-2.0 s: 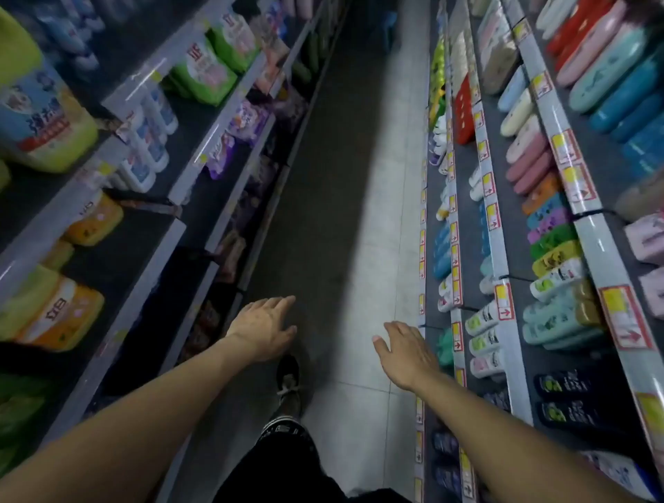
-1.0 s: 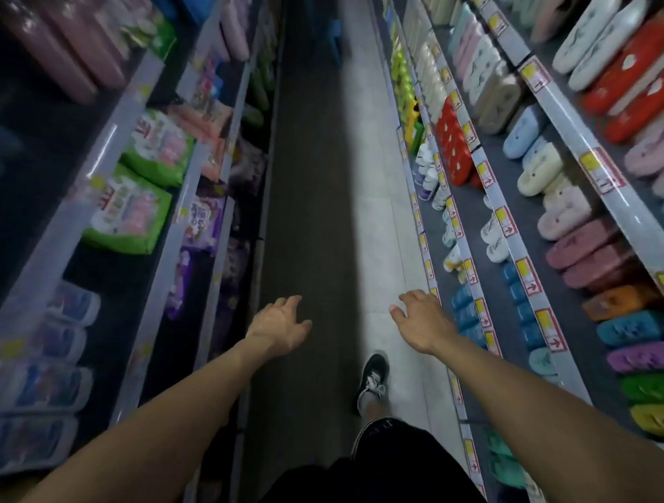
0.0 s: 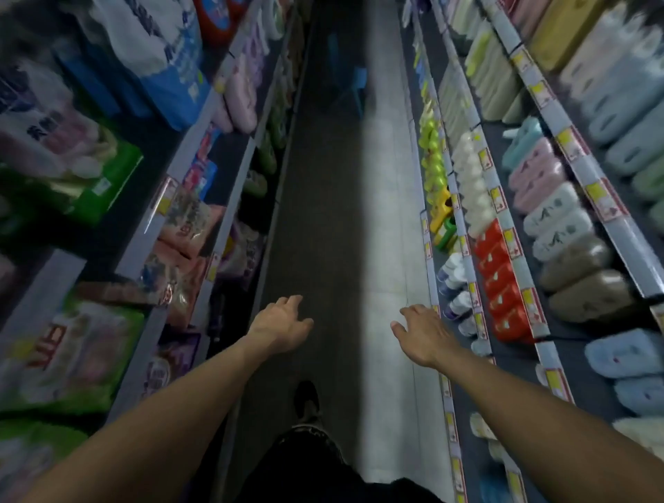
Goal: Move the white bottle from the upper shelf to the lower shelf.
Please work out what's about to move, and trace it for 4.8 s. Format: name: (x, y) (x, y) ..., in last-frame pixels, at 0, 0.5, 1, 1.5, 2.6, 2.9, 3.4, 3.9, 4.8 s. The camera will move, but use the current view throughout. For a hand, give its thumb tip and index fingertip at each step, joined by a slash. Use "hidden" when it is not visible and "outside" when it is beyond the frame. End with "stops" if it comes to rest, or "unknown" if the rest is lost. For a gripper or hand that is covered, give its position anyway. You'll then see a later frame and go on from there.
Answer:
left hand: (311, 316)/(297, 292) (311, 206)/(303, 195) (342, 133)/(331, 129) (355, 85)/(345, 85) (342, 20)/(336, 22) (355, 8)/(348, 9) outside outside outside
right hand: (395, 320)/(404, 309) (375, 217)/(384, 215) (394, 141)/(399, 144) (403, 91)/(407, 95) (380, 29)/(384, 35) (387, 19)/(391, 26) (391, 11)/(394, 19) outside/(394, 5) outside/(427, 3)

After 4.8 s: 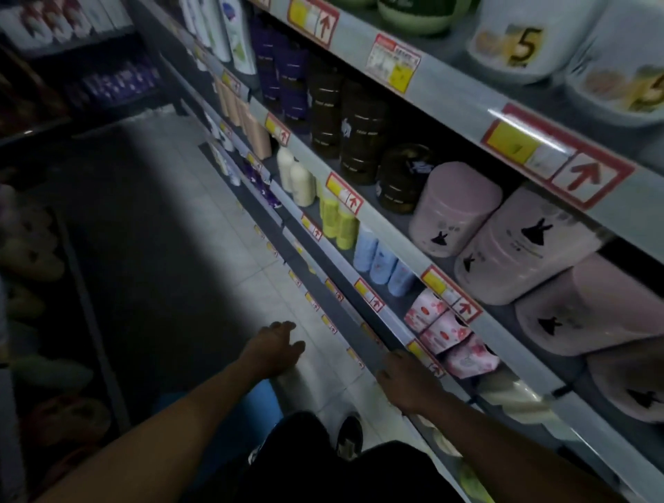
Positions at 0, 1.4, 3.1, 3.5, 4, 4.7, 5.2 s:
left hand: (300, 344)/(290, 325) (303, 268)/(306, 265) (313, 318)/(311, 316) (307, 314)/(302, 312) (309, 294)/(314, 289) (285, 250)/(293, 245) (267, 214)/(270, 211)
right hand: (379, 370)/(392, 367) (306, 314)/(320, 322) (320, 332)/(337, 326) (314, 331)/(328, 326) (310, 307)/(315, 295) (288, 268)/(298, 260) (267, 239)/(277, 230)

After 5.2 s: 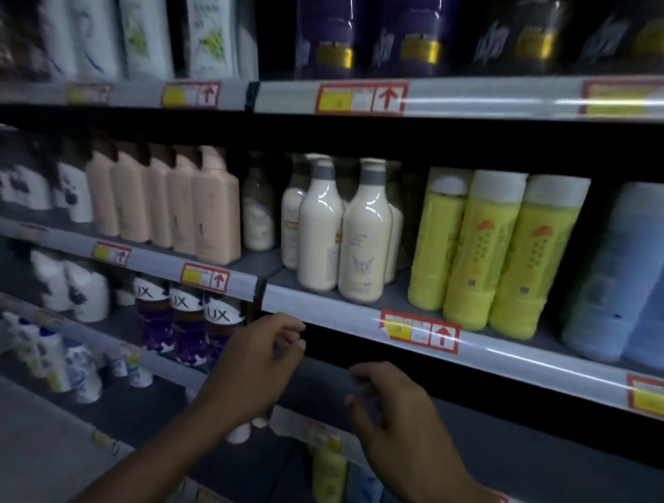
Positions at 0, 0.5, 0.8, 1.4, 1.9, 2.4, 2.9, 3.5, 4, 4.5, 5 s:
white pump bottle: (320, 228) (322, 230) (322, 227) (285, 201) (239, 316) (268, 404) (303, 381) (321, 359) (322, 358) (322, 346) (320, 343)
white pump bottle: (366, 236) (368, 233) (371, 232) (368, 217) (336, 326) (320, 410) (343, 382) (356, 367) (355, 366) (353, 353) (351, 350)
left hand: (300, 341)/(305, 330) (316, 239)/(296, 209) (339, 251)/(308, 220) (307, 237)/(280, 205) (270, 346)/(229, 301) (293, 417)/(263, 378) (319, 393)/(296, 371) (339, 381)/(312, 351) (328, 385)/(309, 356) (329, 368)/(311, 352) (327, 363)/(311, 347)
right hand: (345, 396)/(345, 369) (342, 246)/(391, 204) (338, 251)/(385, 218) (332, 251)/(391, 205) (301, 369)/(347, 308) (296, 451)/(337, 389) (322, 398)/(356, 369) (337, 385)/(369, 369) (341, 392)/(373, 371) (343, 372)/(370, 379) (342, 370)/(372, 377)

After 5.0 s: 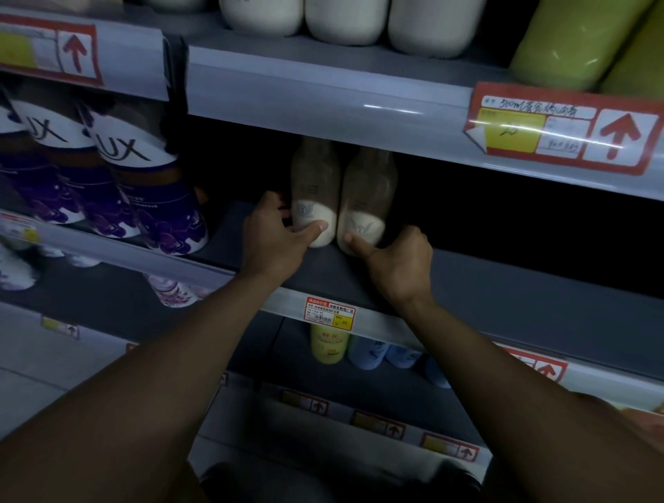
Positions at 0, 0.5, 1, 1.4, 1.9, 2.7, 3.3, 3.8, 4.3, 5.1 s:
white pump bottle: (261, 17) (261, 17) (261, 17) (261, 17) (261, 17) outside outside outside outside (257, 276)
white pump bottle: (347, 21) (347, 21) (347, 21) (347, 21) (347, 21) outside outside outside (368, 77) (365, 280)
left hand: (325, 225)/(298, 204) (313, 236)/(293, 210) (288, 236)/(274, 212) (274, 242)/(269, 217) (219, 198)/(201, 163) outside outside unknown
right hand: (348, 233)/(387, 238) (347, 242)/(383, 242) (350, 246)/(383, 242) (372, 310)/(397, 273) (361, 277)/(383, 190) outside outside unknown

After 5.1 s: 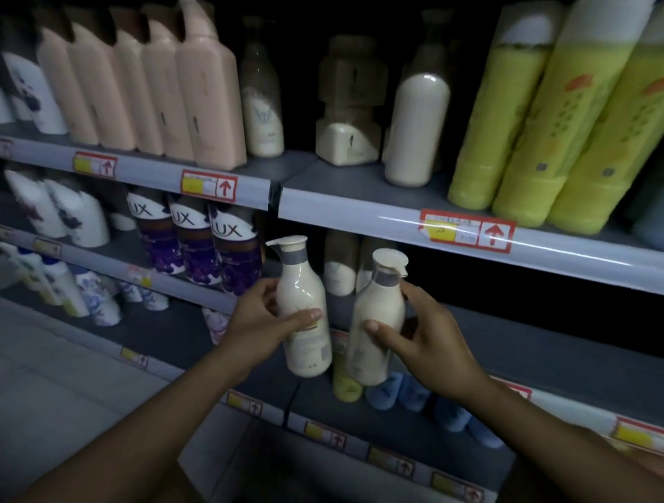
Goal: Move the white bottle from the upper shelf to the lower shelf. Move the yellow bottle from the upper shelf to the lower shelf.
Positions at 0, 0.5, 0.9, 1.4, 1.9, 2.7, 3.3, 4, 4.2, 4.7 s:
white pump bottle: (303, 309) (307, 281) (323, 269) (332, 272) (334, 271) (331, 272) (333, 278) stops
white pump bottle: (376, 319) (375, 294) (377, 281) (378, 281) (373, 278) (370, 278) (380, 286) stops
yellow bottle with white cap: (612, 135) (612, 135) (612, 135) (612, 135) (612, 135) (612, 135) (612, 135) (612, 135) (612, 135) (639, 117)
left hand: (315, 316)/(293, 286) (330, 283)/(301, 257) (350, 271)/(310, 248) (341, 284)/(320, 255) (360, 282)/(319, 257) (341, 287)/(314, 251) (308, 288)/(303, 264) (376, 181)/(363, 152) (394, 163)/(372, 132) (447, 137)/(397, 110)
right hand: (371, 320)/(380, 280) (375, 284)/(389, 270) (374, 276)/(392, 281) (368, 285)/(395, 263) (364, 284)/(394, 270) (355, 293)/(391, 274) (389, 308)/(403, 286) (502, 188)/(542, 146) (563, 162)/(645, 120) (582, 172)/(659, 122)

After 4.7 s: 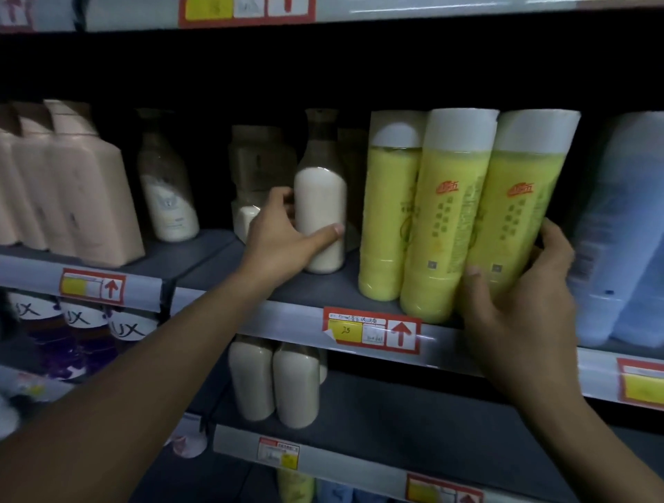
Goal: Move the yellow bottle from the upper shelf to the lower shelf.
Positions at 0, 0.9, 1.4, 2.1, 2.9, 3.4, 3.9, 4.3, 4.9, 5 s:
white pump bottle: (320, 202) (239, 166) (233, 362) (337, 447) (352, 385) (348, 385) (342, 377) (341, 374) (342, 380) (342, 380)
yellow bottle with white cap: (516, 213) outside (487, 447) (448, 463) (448, 395) (446, 395) (437, 377) (432, 367) stops
left hand: (346, 227)/(301, 196) (288, 238)/(224, 170) (256, 486)/(222, 368) outside/(328, 437) (372, 413)/(336, 369) (365, 421)/(332, 395) (359, 415)/(325, 392) (357, 416)/(324, 394) (347, 424)/(325, 404) (346, 424)/(325, 404)
right hand: (476, 266)/(536, 217) (520, 332)/(650, 278) outside/(488, 425) outside/(453, 447) (424, 417)/(460, 403) (421, 416)/(456, 400) (421, 391)/(447, 407) (418, 380)/(437, 392) (422, 397)/(439, 399) (416, 395)/(436, 398)

